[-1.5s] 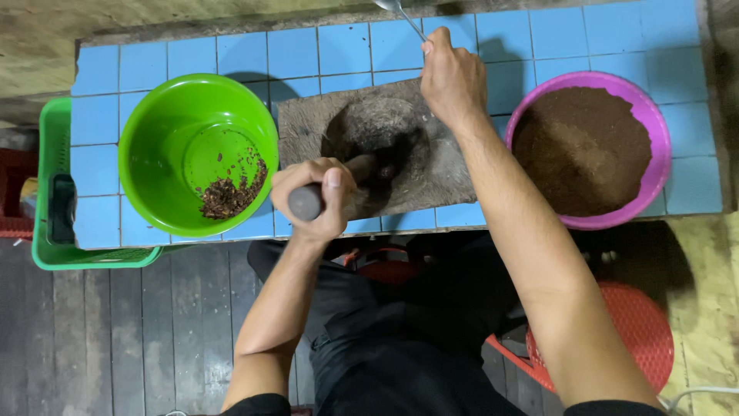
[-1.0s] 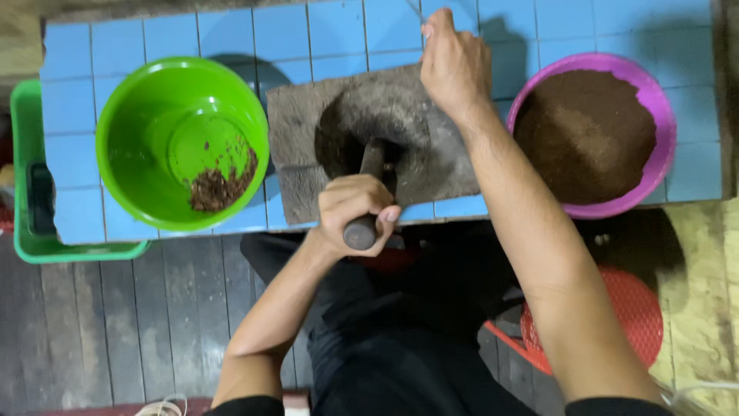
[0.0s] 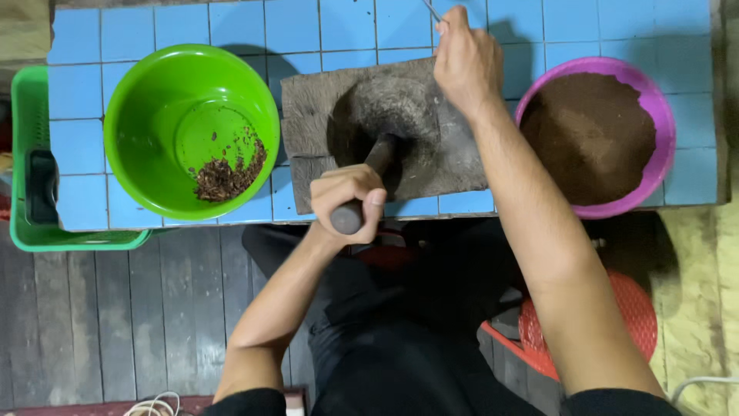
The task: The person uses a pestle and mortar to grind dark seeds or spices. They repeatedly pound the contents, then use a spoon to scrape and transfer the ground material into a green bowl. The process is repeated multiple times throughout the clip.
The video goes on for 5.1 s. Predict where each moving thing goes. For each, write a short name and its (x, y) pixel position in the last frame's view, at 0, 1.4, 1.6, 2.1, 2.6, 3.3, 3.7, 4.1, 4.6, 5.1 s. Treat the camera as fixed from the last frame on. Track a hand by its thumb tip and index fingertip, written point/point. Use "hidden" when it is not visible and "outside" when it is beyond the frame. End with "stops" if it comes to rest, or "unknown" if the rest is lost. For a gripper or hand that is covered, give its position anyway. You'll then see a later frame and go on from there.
dark wooden pestle: (371, 174) (332, 176) (364, 171) (344, 179) (365, 173) (358, 166) (360, 173) (338, 176) (356, 183) (363, 173)
metal spoon: (431, 9) (418, 9) (419, 7) (417, 9) (430, 9) (432, 3) (430, 3) outside stops
left hand: (380, 195)/(369, 211) (295, 177)/(305, 202) (360, 144)/(362, 172) (336, 161)/(332, 195) (367, 155)/(359, 189) (352, 156)/(342, 181) (352, 156)/(348, 189) (320, 178)/(315, 208) (352, 175)/(346, 204) (365, 161)/(355, 188)

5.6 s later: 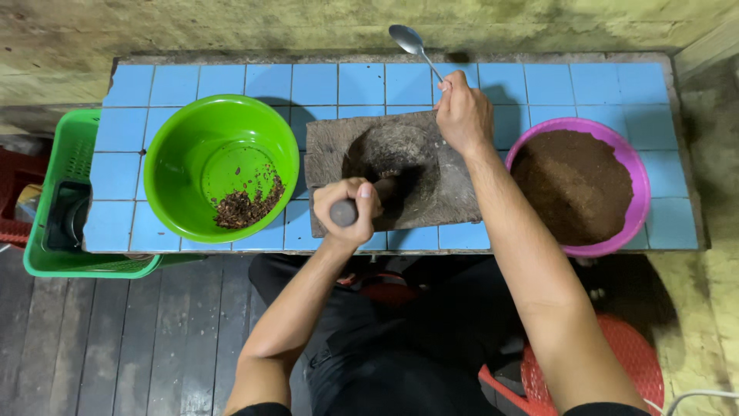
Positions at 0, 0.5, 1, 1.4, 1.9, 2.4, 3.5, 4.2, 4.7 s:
dark wooden pestle: (367, 198) (373, 185) (363, 191) (366, 181) (369, 185) (379, 178) (378, 182) (381, 183) (369, 197)
left hand: (368, 182)/(361, 211) (382, 177)/(373, 197) (364, 172)/(355, 203) (371, 170)/(357, 199) (368, 169)/(358, 200) (392, 160)/(375, 190) (381, 164)/(369, 194) (388, 168)/(376, 196) (370, 184)/(356, 212)

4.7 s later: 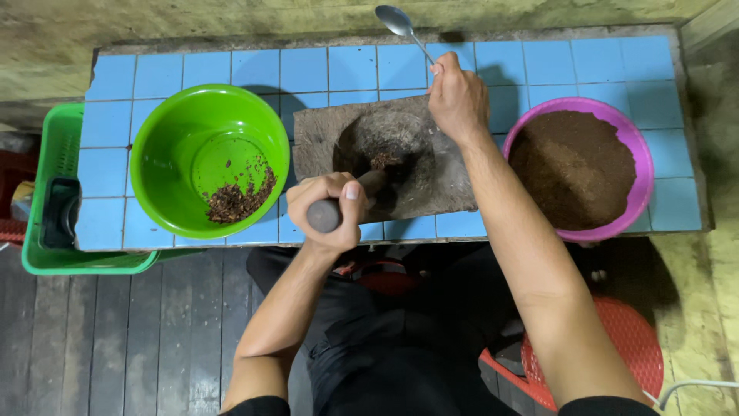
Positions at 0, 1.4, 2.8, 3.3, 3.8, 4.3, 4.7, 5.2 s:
dark wooden pestle: (354, 194) (374, 178) (367, 177) (378, 182) (374, 166) (367, 181) (372, 172) (371, 182)
left hand: (354, 181)/(342, 211) (384, 190)/(370, 210) (368, 182)/(353, 203) (387, 186)/(374, 207) (372, 165)/(361, 189) (367, 167)/(357, 194) (375, 166)/(366, 189) (374, 167)/(361, 196)

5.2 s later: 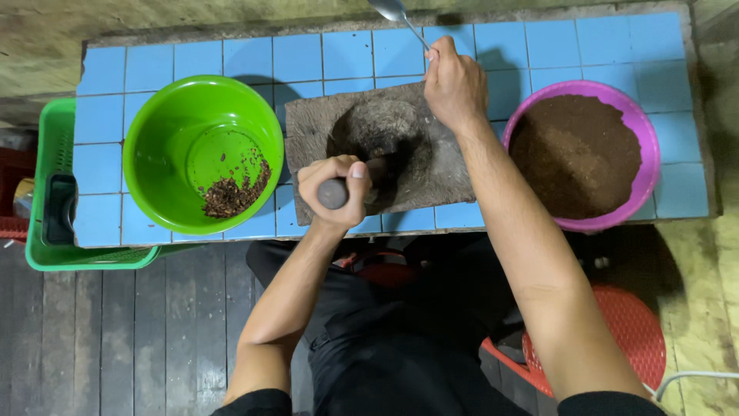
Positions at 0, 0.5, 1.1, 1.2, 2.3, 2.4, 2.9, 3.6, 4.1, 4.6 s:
dark wooden pestle: (359, 178) (363, 171) (345, 177) (343, 171) (363, 165) (360, 165) (348, 178) (324, 190) (347, 182) (282, 180)
metal spoon: (411, 28) (411, 30) (411, 30) (412, 31) (412, 31) (412, 28) (409, 26) (407, 29) (409, 32) (419, 50)
left hand: (361, 163)/(350, 192) (367, 159)/(363, 179) (339, 170)/(331, 198) (341, 174)/(324, 202) (366, 150)/(354, 182) (363, 154)/(351, 187) (344, 179)/(331, 206) (312, 204)/(311, 227) (341, 165)/(341, 190) (188, 172)/(211, 191)
right hand: (433, 52)/(430, 59) (433, 52)/(429, 59) (432, 53)/(430, 60) (432, 54)/(430, 61) (432, 52)/(430, 58) (431, 52)/(430, 58) (431, 51)/(430, 57) (431, 54)/(429, 60) (430, 53)/(429, 58) (443, 78)/(433, 68)

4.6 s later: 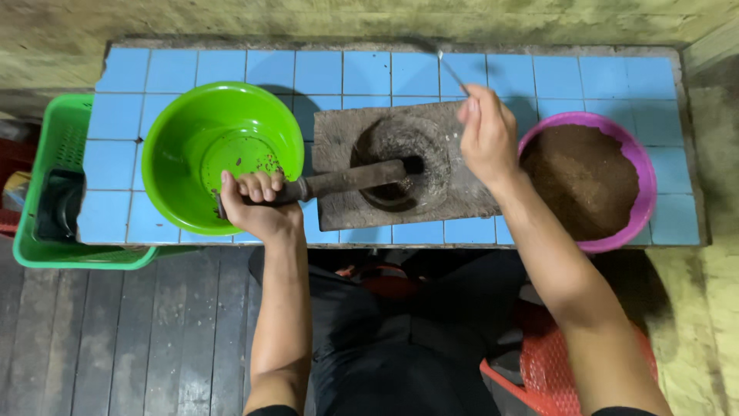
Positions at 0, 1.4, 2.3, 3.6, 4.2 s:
metal spoon: (453, 74) (436, 174) (418, 154) (411, 168) (415, 166)
left hand: (226, 173)/(246, 193) (212, 181)/(238, 193) (250, 186)/(229, 188) stops
right hand: (473, 101)/(463, 91) (456, 199)/(449, 187) (441, 160)/(441, 160) (425, 174)/(428, 170) (433, 168)/(436, 166)

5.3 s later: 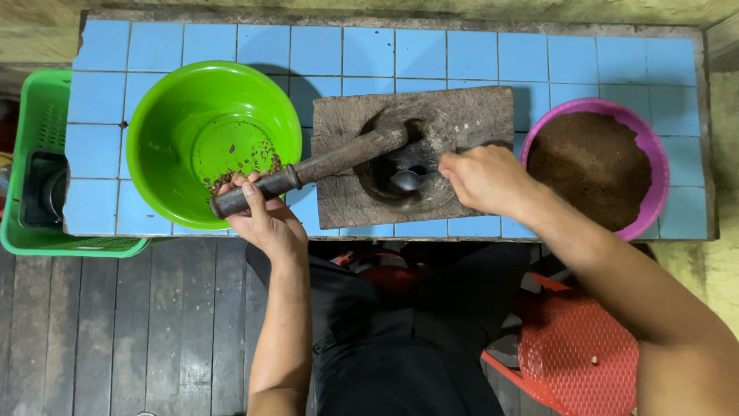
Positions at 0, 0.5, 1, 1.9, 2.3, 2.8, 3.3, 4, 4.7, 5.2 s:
metal spoon: (432, 174) (433, 156) (428, 158) (430, 163) (427, 156) (427, 156) (425, 157) (427, 149) (431, 167) (426, 161)
right hand: (451, 174)/(450, 178) (452, 160)/(454, 163) (447, 161)/(450, 162) (449, 166)/(450, 163) (453, 156)/(450, 155) (447, 161)/(447, 158) (456, 161)/(453, 162) (452, 158)/(449, 155) stops

